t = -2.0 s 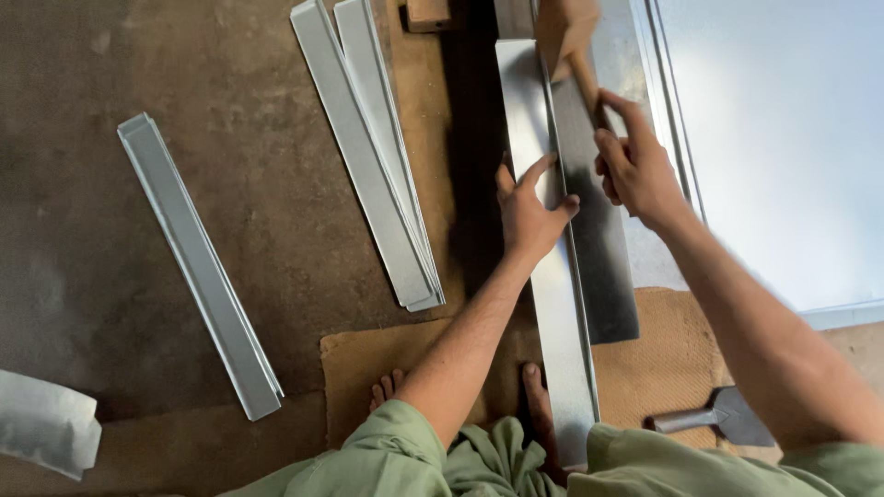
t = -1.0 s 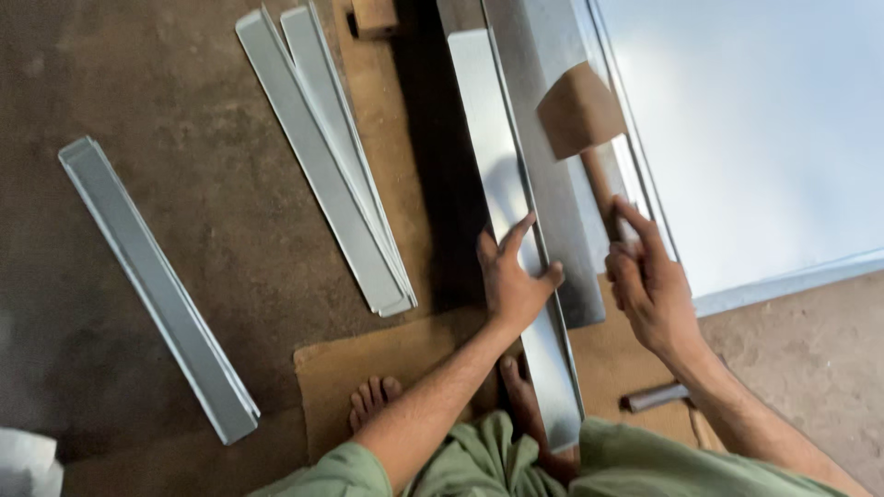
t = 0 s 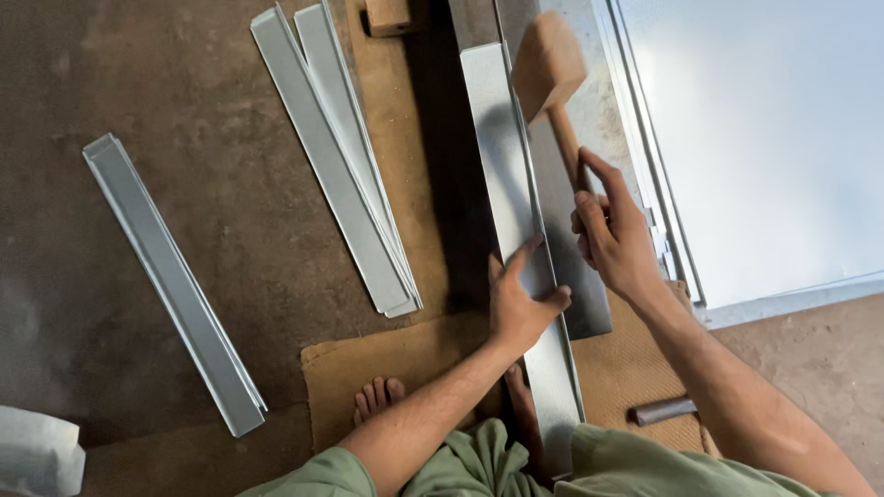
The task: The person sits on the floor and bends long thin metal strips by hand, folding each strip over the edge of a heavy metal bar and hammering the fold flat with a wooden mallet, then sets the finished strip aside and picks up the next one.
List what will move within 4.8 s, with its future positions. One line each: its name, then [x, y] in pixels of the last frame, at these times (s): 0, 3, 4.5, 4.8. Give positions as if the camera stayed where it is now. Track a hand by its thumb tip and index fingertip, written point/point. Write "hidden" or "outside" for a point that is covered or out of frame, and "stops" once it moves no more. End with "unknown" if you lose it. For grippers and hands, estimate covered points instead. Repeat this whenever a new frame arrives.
wooden mallet: [558, 108] hidden [619, 113] [639, 154]
long folded metal strip: [522, 260] [514, 171] [540, 210] [547, 212]
left hand: [566, 293]/[536, 238] [586, 295]/[555, 245] [573, 266]/[545, 217] [521, 136]/[503, 37]

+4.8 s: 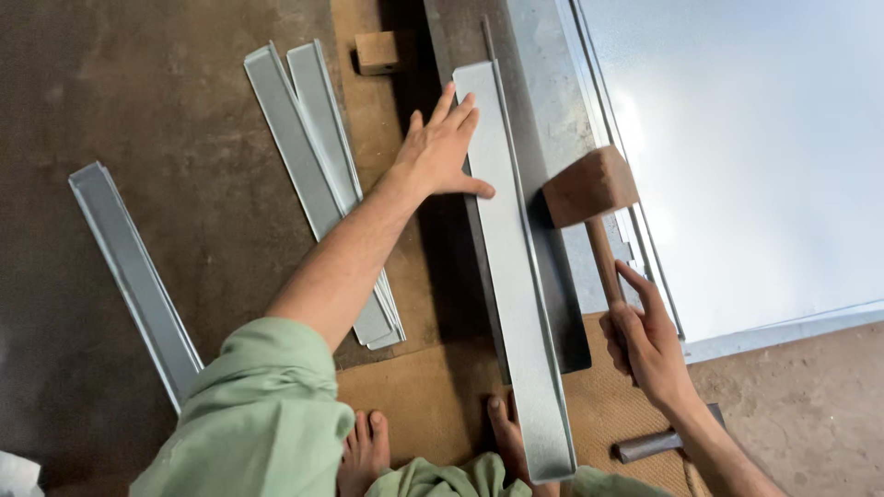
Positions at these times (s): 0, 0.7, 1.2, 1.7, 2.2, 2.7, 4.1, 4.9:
wooden mallet: [595, 221] [572, 48] [565, 72] [570, 128] [595, 226] [558, 176] [574, 287] [570, 150]
long folded metal strip: [514, 269] [531, 246] [528, 250] [527, 250] [528, 255] [515, 212] [520, 217] [519, 204]
thin metal wire rod: [532, 255] [549, 225] [546, 239] [547, 237] [548, 250] [542, 259] [551, 290] [549, 269]
left hand: [488, 198]/[470, 107] [502, 187]/[495, 73] [498, 188]/[490, 78] [496, 189]/[489, 77] [522, 265]/[496, 183] [498, 236]/[483, 131] [501, 219]/[491, 133] [502, 223]/[486, 111]
right hand: [622, 306]/[618, 265] [594, 123]/[588, 92] [592, 143]/[585, 111] [598, 206]/[593, 175] [616, 309]/[618, 268] [597, 272]/[594, 222] [607, 372]/[609, 327] [592, 226]/[598, 182]

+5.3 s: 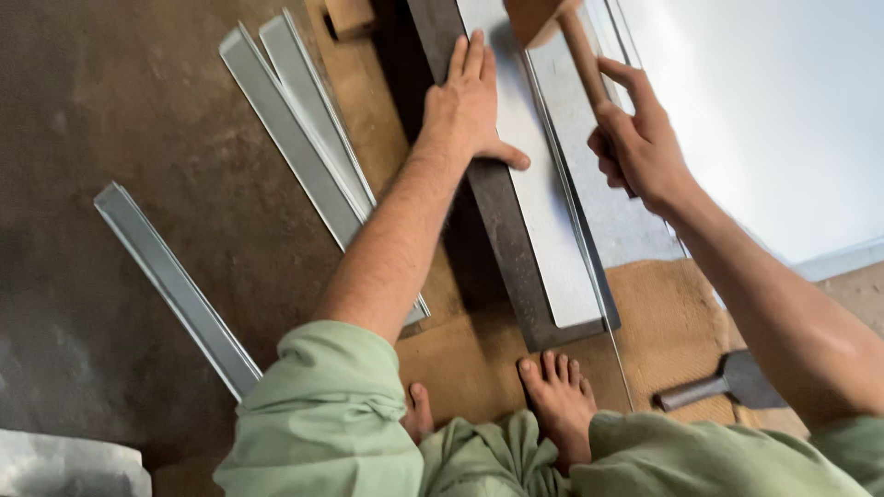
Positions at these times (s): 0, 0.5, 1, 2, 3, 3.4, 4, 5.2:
wooden mallet: [573, 41] [596, 113] [669, 141] [641, 277] [560, 112] [724, 197] stops
long folded metal strip: [530, 145] [530, 136] [528, 141] [530, 134] [520, 189] [505, 202] [499, 141] [516, 169]
wide-bladed steel chisel: [727, 382] [727, 382] [727, 382] [727, 382] [727, 382] [727, 382] hidden [695, 325]
thin metal wire rod: [575, 207] [579, 219] [574, 229] [580, 216] [562, 227] [541, 211] [537, 208] [538, 229]
left hand: [518, 173]/[482, 47] [521, 172]/[487, 52] [539, 238]/[506, 118] [539, 230]/[505, 102] [572, 320]/[520, 213] [509, 214]/[461, 187] [502, 143]/[473, 111] [501, 126]/[479, 90]
right hand: [602, 114]/[597, 72] [637, 198]/[626, 158] [684, 251]/[692, 203] [678, 375]/[674, 327] [613, 198]/[602, 158] [731, 294]/[749, 262] [678, 338]/[696, 334] [768, 281]/[668, 285]

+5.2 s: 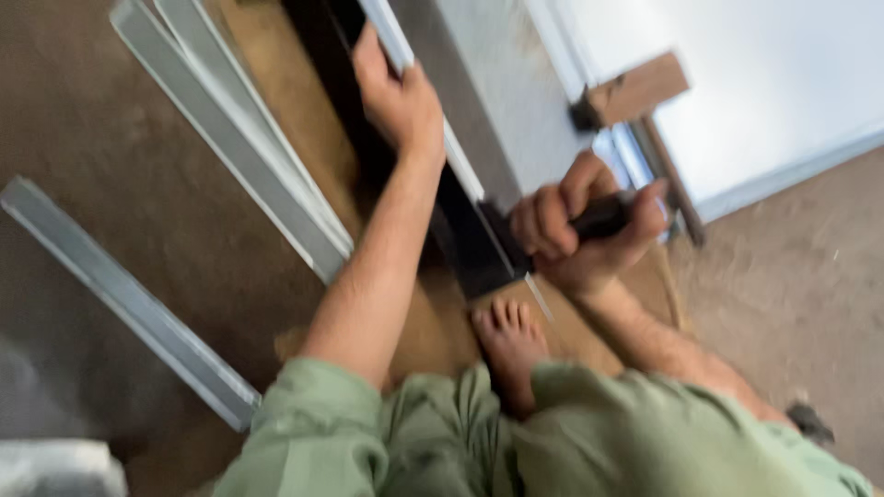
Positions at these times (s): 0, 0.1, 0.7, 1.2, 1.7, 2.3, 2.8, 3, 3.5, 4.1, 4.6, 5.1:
long folded metal strip: [431, 110] [445, 135] [426, 108] [410, 87] [429, 141] [451, 168] [437, 152] [469, 184] [458, 175] [467, 175] [468, 167] [465, 163]
wide-bladed steel chisel: [555, 228] [531, 230] [490, 138] [539, 223] [536, 244] [490, 166] [539, 237] [554, 238] [532, 206] [458, 73] [525, 172] [466, 101]
thin metal wire rod: [463, 173] [478, 203] [469, 181] [460, 166] [452, 170] [471, 194] [464, 179] [484, 194] [480, 185] [476, 175] [475, 172] [468, 156]
left hand: [408, 63]/[375, 22] [408, 67]/[375, 30] [400, 73]/[372, 37] [408, 67]/[377, 30] [393, 69]/[359, 29] [405, 94]/[377, 56] [403, 99]/[366, 55] [436, 133]/[402, 93] [385, 51]/[350, 4] [390, 41]/outside [397, 47]/outside [390, 8]/outside
right hand: [651, 182]/[566, 204] [637, 176]/[556, 201] [558, 74]/[504, 113] [623, 189]/[562, 204] [609, 211]/[548, 224] [534, 94]/[498, 138] [614, 192]/[562, 212] [622, 200]/[568, 219] [600, 158]/[544, 181] [493, 16]/[471, 61] [597, 144]/[547, 171] [525, 51]/[482, 85]

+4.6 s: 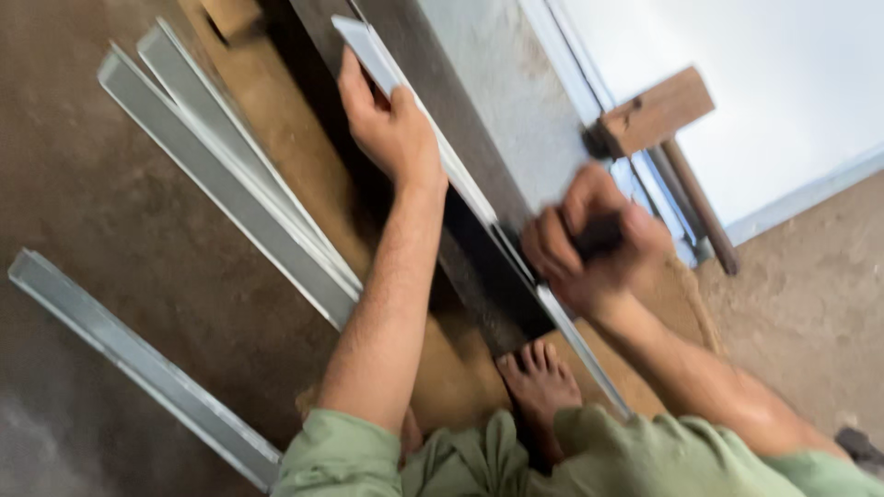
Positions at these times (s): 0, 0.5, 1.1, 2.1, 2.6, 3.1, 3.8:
long folded metal strip: [483, 214] [482, 212] [451, 179] [451, 188] [450, 194] [452, 197] [469, 223]
wide-bladed steel chisel: [559, 246] [492, 178] [439, 91] [345, 22] [418, 105] [384, 57] [465, 176]
thin metal wire rod: [492, 218] [484, 205] [457, 185] [458, 183] [456, 188] [459, 190] [476, 216]
left hand: [397, 93]/[353, 47] [387, 54]/[326, 5] outside outside [314, 3]/[327, 0] outside [353, 73]/[310, 31]
right hand: [649, 224]/[584, 240] [557, 123]/[503, 148] outside/[443, 62] outside [439, 8]/[410, 66] outside/[376, 15] [515, 115]/[470, 136]

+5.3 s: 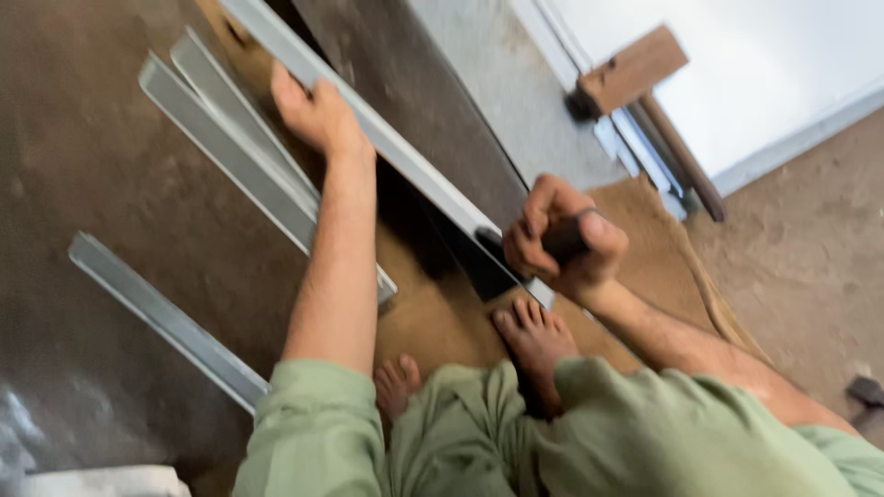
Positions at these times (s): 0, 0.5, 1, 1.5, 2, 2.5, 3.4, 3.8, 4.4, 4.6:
long folded metal strip: [387, 144] [454, 225] [416, 217] [422, 186] [279, 157] [82, 236] [174, 336] stops
long folded metal strip: [256, 177] [256, 177] [256, 177] [256, 177] [256, 177] [256, 177] [256, 177] [268, 182] [395, 103] [395, 100]
wide-bladed steel chisel: [532, 246] [726, 236] [689, 270] stops
thin metal wire rod: [421, 163] [493, 220] [435, 197] [443, 178] [459, 225] [436, 209] [477, 68] [473, 81] [396, 106] [402, 104]
left hand: [321, 71]/[289, 47] [334, 120]/[259, 143] [264, 76]/[257, 87] [291, 61]/[238, 58] [328, 135]/[284, 151] [106, 213]/[113, 211] [271, 196]/[245, 191] [285, 167]/[261, 157] [420, 111]/[377, 97] [456, 123]/[389, 98]
right hand: [578, 203]/[530, 219] [619, 276]/[648, 268] [607, 308]/[617, 315] [655, 315]/[664, 349] [527, 272]/[558, 272] [550, 290]/[553, 259] [609, 246]/[605, 211] [580, 263]/[578, 226] [536, 271]/[525, 243] [543, 272]/[531, 243]

